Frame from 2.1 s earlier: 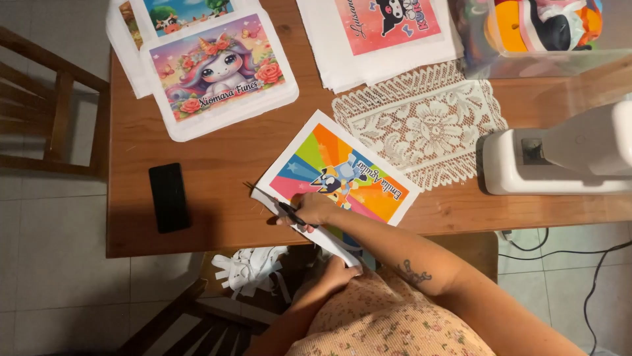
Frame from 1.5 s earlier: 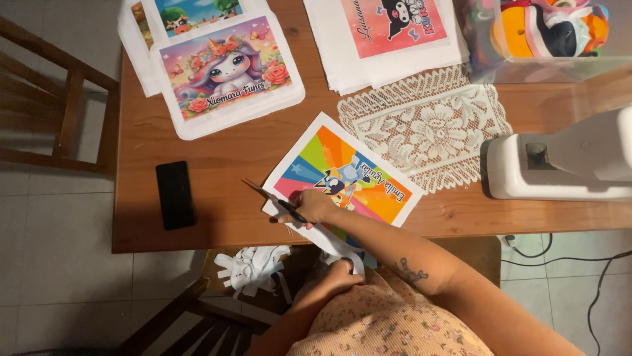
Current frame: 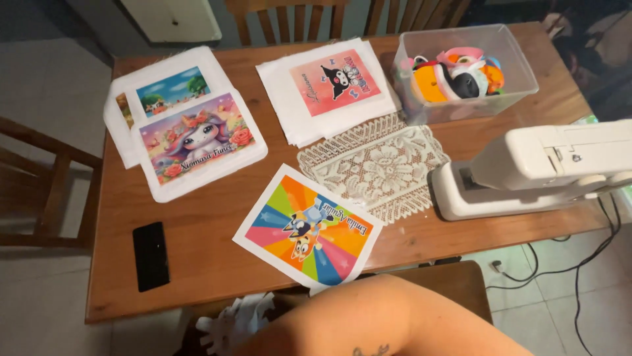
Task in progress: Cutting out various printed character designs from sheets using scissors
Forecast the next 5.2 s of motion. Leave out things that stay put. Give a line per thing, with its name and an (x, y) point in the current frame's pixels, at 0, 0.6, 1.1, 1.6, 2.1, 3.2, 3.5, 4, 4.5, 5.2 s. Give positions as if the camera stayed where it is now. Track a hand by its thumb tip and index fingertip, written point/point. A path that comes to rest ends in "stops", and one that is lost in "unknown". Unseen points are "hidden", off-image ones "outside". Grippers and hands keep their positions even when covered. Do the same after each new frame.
black-handled scissors: hidden (279, 313) (359, 226) (348, 228) (346, 219) (354, 227) (355, 225) (359, 228) stops
rainbow Bluey printed sheet: (308, 228) (308, 228) (310, 235) (312, 240) (318, 254) (331, 250) (331, 249) (332, 251) (329, 254) (325, 258)
left hand: (351, 258)/(345, 263) (325, 227)/(325, 228) (280, 195)/(263, 186) (301, 201)/(291, 184) (322, 221)/(315, 229) (324, 225)/(329, 223) (326, 225)/(328, 224) (329, 229)/(328, 229) (325, 232)/(324, 234) (329, 235)/(327, 232)
right hand: (251, 333)/(211, 315) (263, 350)/(213, 348) (344, 241)/(349, 247) (335, 242)/(344, 245) (328, 226)/(337, 212) (359, 251)/(371, 235) (361, 250)/(373, 234) (367, 248)/(386, 234) (366, 252)/(386, 238) (364, 255)/(382, 239)

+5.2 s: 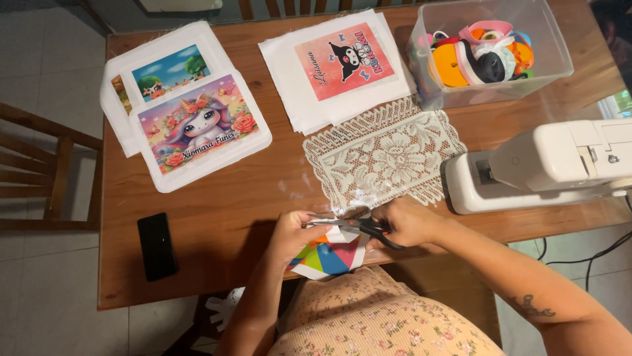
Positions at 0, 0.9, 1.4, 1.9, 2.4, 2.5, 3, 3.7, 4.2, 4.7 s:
black-handled scissors: (361, 224) (344, 211) (378, 196) (355, 213) (352, 216) (352, 216) (360, 219) (358, 223) stops
rainbow Bluey printed sheet: (329, 251) (330, 249) (313, 230) (320, 228) (324, 231) (324, 231) (323, 242) (319, 243) (320, 245) (320, 248)
left hand: (333, 229)/(331, 225) (341, 222)/(338, 221) (289, 206)/(284, 203) (320, 213)/(328, 209) (320, 213)/(326, 211) (322, 215)/(327, 213) (323, 224)/(327, 221) (321, 225)/(323, 221) (326, 228)/(326, 222) (325, 234)/(323, 231)
right hand: (369, 250)/(388, 232) (342, 235)/(352, 231) (366, 219)/(376, 222) (359, 240)/(371, 222) (354, 242)/(371, 225) (356, 241)/(373, 226) (366, 239)/(387, 227) (363, 247)/(384, 230) (363, 246)/(383, 229) (365, 245)/(388, 227)

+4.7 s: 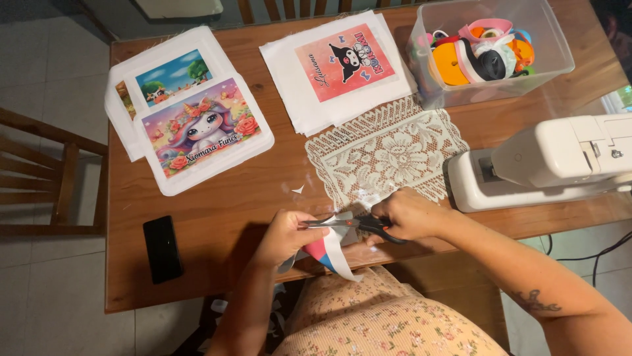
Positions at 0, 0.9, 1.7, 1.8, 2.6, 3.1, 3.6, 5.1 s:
black-handled scissors: (361, 223) (346, 204) (398, 203) (386, 211) (345, 228) (355, 228) stops
rainbow Bluey printed sheet: (323, 247) (333, 234) (317, 239) (317, 239) (322, 253) (322, 253) (321, 253) (315, 261)
left hand: (328, 233)/(326, 230) (337, 231)/(335, 218) (283, 223)/(279, 224) (301, 221)/(301, 223) (320, 235)/(324, 235) (321, 241)/(324, 234) (313, 234)/(313, 231) (323, 243)/(323, 239)
right hand: (368, 243)/(391, 225) (342, 232)/(354, 228) (393, 221)/(406, 225) (383, 234)/(392, 226) (352, 255)/(364, 234) (361, 250)/(382, 233) (364, 248)/(387, 233) (371, 242)/(387, 230)

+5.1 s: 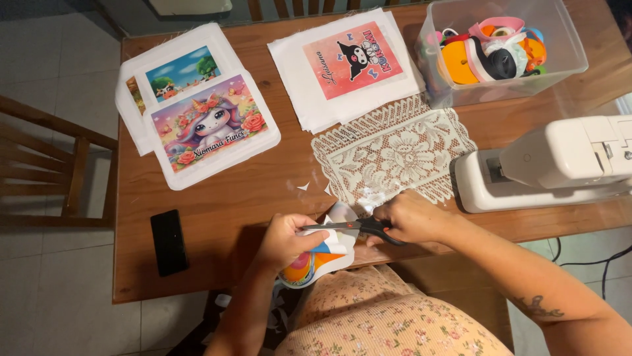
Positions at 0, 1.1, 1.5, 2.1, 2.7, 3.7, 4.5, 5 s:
black-handled scissors: (361, 225) (348, 199) (356, 194) (367, 188) (438, 193) (424, 184) (432, 147) (401, 194)
rainbow Bluey printed sheet: (318, 257) (321, 244) (322, 243) (326, 238) (365, 225) (371, 229) (353, 220) (324, 210)
left hand: (327, 239)/(326, 236) (335, 228)/(326, 232) (312, 210)/(323, 217) (272, 206)/(289, 209) (242, 264)/(245, 257) (256, 306)/(224, 306) (316, 244)/(311, 237) (307, 198)/(309, 198)
right hand: (374, 239)/(391, 228) (334, 227)/(341, 217) (349, 219)/(353, 211) (362, 213)/(367, 207) (408, 218)/(420, 215) (398, 214)/(403, 209) (401, 179)/(407, 173) (384, 208)/(395, 205)

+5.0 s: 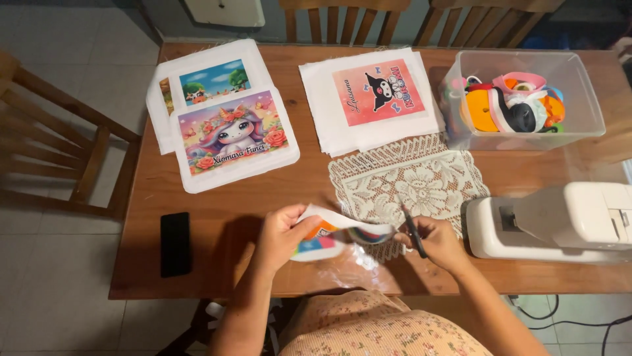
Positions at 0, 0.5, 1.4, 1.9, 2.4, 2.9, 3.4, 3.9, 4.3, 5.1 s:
black-handled scissors: (412, 229) (367, 240) (366, 247) (367, 249) (372, 254) (370, 255) (370, 257) (368, 260) (368, 259) (364, 233)
rainbow Bluey printed sheet: (334, 234) (337, 251) (335, 259) (333, 263) (330, 269) (330, 271) (330, 275) (328, 278) (327, 282) (330, 264)
left hand: (321, 221)/(322, 220) (335, 237)/(340, 229) (333, 246)/(338, 241) (329, 251)/(331, 248) (329, 256)/(330, 252) (333, 255)/(334, 249) (339, 262)/(338, 256) (340, 266)/(336, 262) (338, 268)/(336, 266) (306, 226)/(324, 232)
right hand: (393, 240)/(404, 239) (371, 271)/(385, 252) (369, 278)/(387, 258) (372, 274)/(394, 261) (376, 278)/(399, 265) (374, 286)/(394, 269) (376, 287)/(395, 268) (373, 287)/(398, 269) (376, 278)/(397, 269) (356, 262)/(373, 260)

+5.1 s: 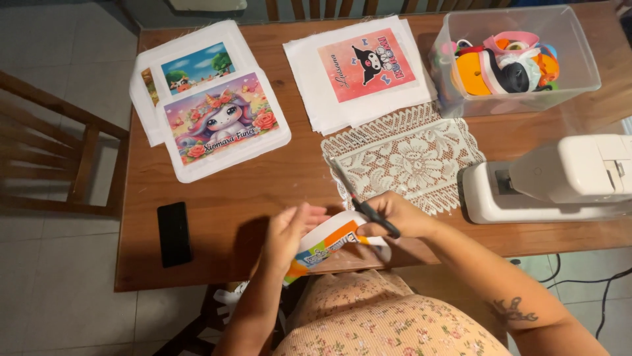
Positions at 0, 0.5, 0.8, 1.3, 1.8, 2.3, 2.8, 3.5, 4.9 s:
black-handled scissors: (362, 207) (389, 189) (357, 242) (411, 189) (407, 231) (361, 223) (361, 228) (373, 204) (364, 199)
rainbow Bluey printed sheet: (331, 240) (344, 232) (318, 248) (339, 226) (233, 94) (215, 97) (205, 116) (204, 123) (204, 123)
left hand: (303, 204)/(322, 209) (244, 294)/(233, 291) (294, 275)/(293, 239) (330, 183)/(330, 179) (198, 132)/(188, 146) (214, 124)/(179, 123) (182, 151)/(141, 131) (321, 112)/(319, 118) (327, 112)/(328, 107)
right hand: (356, 235)/(373, 233) (378, 221)/(399, 214) (355, 255)/(353, 254) (381, 195)/(390, 186) (391, 238)/(393, 234) (376, 238)/(369, 230) (377, 245)/(373, 232) (391, 214)/(387, 198) (328, 96)/(334, 95)

